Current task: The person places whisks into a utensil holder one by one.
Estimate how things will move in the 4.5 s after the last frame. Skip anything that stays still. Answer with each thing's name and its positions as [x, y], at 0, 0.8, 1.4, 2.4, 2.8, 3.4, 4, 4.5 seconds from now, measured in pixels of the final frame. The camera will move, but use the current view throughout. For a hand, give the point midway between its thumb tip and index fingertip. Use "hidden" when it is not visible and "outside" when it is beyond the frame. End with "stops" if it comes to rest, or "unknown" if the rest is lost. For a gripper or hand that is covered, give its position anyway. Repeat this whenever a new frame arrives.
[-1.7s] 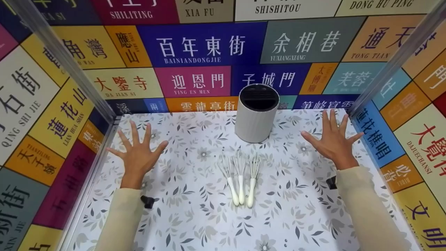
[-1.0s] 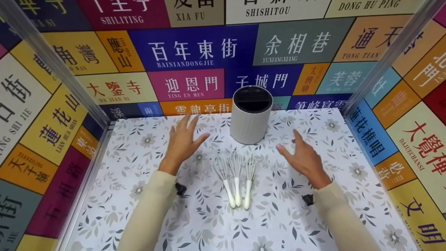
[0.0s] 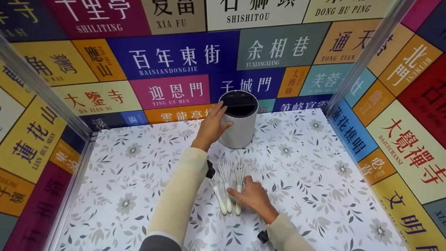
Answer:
white-handled wire whisk: [240, 185] [239, 186] [247, 174] [259, 131] [263, 104] [261, 83] [258, 85] [259, 88]
right hand: [241, 181] [242, 189] [250, 175] [260, 136] [264, 111] [261, 89] [260, 89] [260, 93]

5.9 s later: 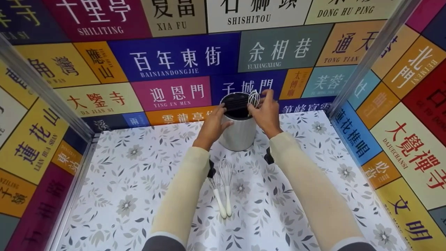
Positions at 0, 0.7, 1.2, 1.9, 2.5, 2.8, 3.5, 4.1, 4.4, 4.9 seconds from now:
white-handled wire whisk: [227, 189] [227, 189] [227, 189] [227, 189] [227, 189] [227, 188] [229, 189] [235, 178] [238, 168] [243, 145]
right hand: [259, 95] [264, 89] [248, 133] [233, 172] [232, 182] [231, 185] [233, 187] [239, 177] [242, 168] [247, 146]

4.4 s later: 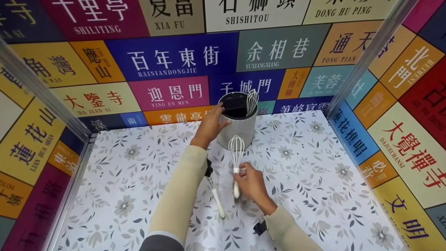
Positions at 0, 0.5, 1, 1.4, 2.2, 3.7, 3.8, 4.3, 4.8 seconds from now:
white-handled wire whisk: [236, 167] [241, 145] [246, 117] [248, 96] [248, 94] [247, 100] [247, 101] [244, 103] [244, 105]
right hand: [240, 167] [245, 146] [249, 119] [251, 99] [251, 97] [252, 102] [252, 103] [252, 105] [240, 133]

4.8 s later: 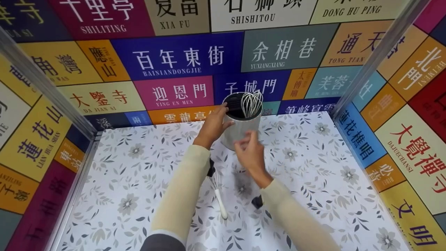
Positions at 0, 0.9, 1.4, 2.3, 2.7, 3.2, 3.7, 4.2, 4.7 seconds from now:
white-handled wire whisk: [217, 192] [217, 192] [217, 192] [220, 190] [227, 186] [233, 171] [238, 149] [244, 117] [246, 97]
right hand: [244, 134] [222, 182] [221, 189] [225, 188] [230, 183] [236, 170] [241, 149] [246, 118] [247, 100]

